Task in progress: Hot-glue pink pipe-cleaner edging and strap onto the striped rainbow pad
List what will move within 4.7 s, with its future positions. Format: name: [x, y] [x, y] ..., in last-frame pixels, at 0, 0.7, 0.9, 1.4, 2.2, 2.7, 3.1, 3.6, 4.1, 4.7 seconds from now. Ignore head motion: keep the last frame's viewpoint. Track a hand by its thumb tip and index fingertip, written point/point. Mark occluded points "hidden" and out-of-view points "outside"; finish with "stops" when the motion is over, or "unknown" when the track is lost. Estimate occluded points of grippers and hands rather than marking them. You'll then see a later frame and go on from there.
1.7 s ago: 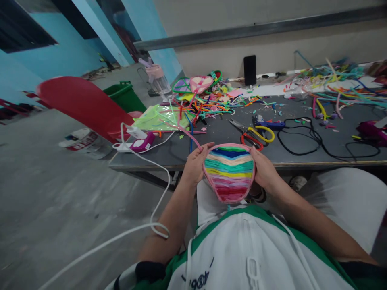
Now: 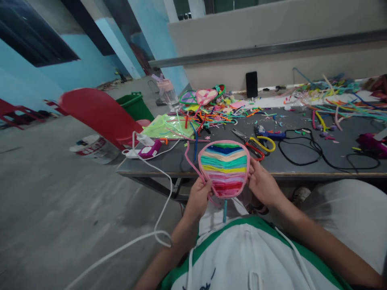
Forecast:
striped rainbow pad with pink edging: [224, 168] [227, 158] [227, 160] [229, 160] [227, 160] [227, 160] [227, 160] [227, 160] [228, 161] [225, 158]
pink pipe cleaner: [193, 166] [200, 160] [201, 159] [203, 161] [186, 152] [223, 178] [241, 183] [228, 190] [212, 187] [218, 182]
left hand: [215, 179]/[214, 174] [219, 167]/[218, 162] [220, 167]/[219, 163] [219, 167]/[218, 163] [197, 162]/[199, 163] [232, 202]/[229, 212] [234, 211]/[233, 226] [232, 193]/[230, 193] [213, 176]/[213, 180] [218, 172]/[216, 176]
right hand: [254, 162]/[244, 156] [236, 182]/[232, 177] [228, 187]/[227, 187] [228, 200]/[225, 194] [242, 213]/[245, 208] [237, 211]/[220, 210] [247, 179]/[238, 173] [229, 177]/[229, 185] [227, 140]/[228, 136] [227, 139]/[226, 140]

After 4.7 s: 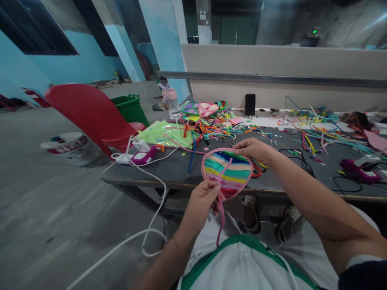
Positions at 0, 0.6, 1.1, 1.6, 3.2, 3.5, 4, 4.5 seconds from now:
striped rainbow pad with pink edging: [227, 172] [233, 176] [233, 178] [232, 179] [215, 163] [217, 168] [218, 172] [218, 172]
pink pipe cleaner: [220, 197] [231, 194] [233, 193] [230, 194] [214, 170] [222, 173] stops
left hand: [222, 186]/[218, 190] [232, 182]/[228, 186] [234, 182]/[231, 187] unknown
right hand: [231, 154]/[229, 155] [237, 159]/[236, 157] [235, 160]/[235, 160] [235, 159]/[234, 160] [224, 187]/[225, 178] [230, 181]/[223, 176] [229, 185]/[225, 183] [225, 188]/[227, 185]

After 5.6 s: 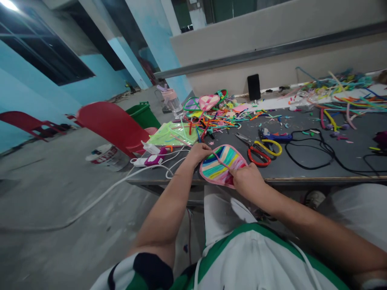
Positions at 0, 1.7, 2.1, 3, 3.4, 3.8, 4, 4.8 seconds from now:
pink pipe cleaner: [227, 167] [231, 169] [233, 171] [235, 172] stops
right hand: [234, 178]/[232, 174] [241, 178]/[235, 173] [245, 180]/[240, 178] [246, 182]/[239, 177] [246, 182]/[240, 180] [251, 183]/[243, 182] stops

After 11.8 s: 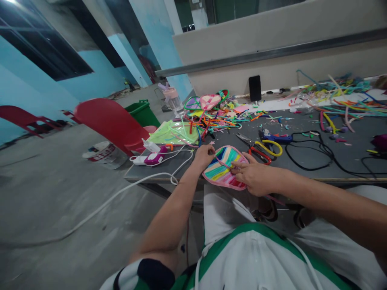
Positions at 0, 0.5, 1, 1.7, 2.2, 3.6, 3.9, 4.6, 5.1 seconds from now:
striped rainbow pad with pink edging: [226, 168] [226, 168] [226, 168] [226, 168] [226, 168] [225, 166] [225, 167] [229, 164] [233, 173]
pink pipe cleaner: [233, 171] [234, 171] [234, 173] [234, 173] [234, 173] [231, 169] [231, 170] [235, 173] [242, 185]
left hand: [215, 156]/[216, 154] [224, 159]/[217, 157] stops
right hand: [249, 185]/[236, 183] [249, 185]/[238, 184] [249, 187]/[237, 184] [248, 187]/[238, 184] [247, 186]/[240, 183] [246, 184]/[239, 183] [246, 184]/[240, 184] [250, 183]/[242, 183] [243, 152]/[239, 148]

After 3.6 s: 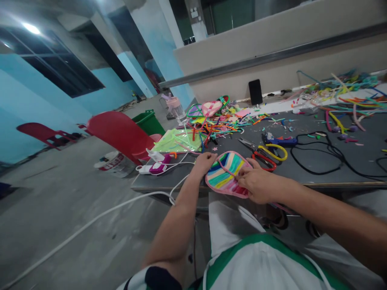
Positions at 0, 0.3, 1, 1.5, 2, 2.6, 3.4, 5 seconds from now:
striped rainbow pad with pink edging: [229, 173] [229, 173] [232, 171] [237, 180] [238, 185] [243, 185] [289, 158] [225, 181]
pink pipe cleaner: [235, 176] [235, 177] [239, 180] [246, 193] [251, 198] [251, 201] [234, 160] hidden
blue hot glue gun: [282, 141] [282, 141] [282, 141] [282, 141] [282, 141] [282, 141] hidden [316, 108]
right hand: [251, 191]/[243, 191] [251, 192]/[244, 192] [255, 191]/[247, 191] [246, 159]/[242, 154] [240, 158]/[237, 158] [246, 158]/[245, 159] [320, 136]/[312, 136] [311, 117]/[309, 116]

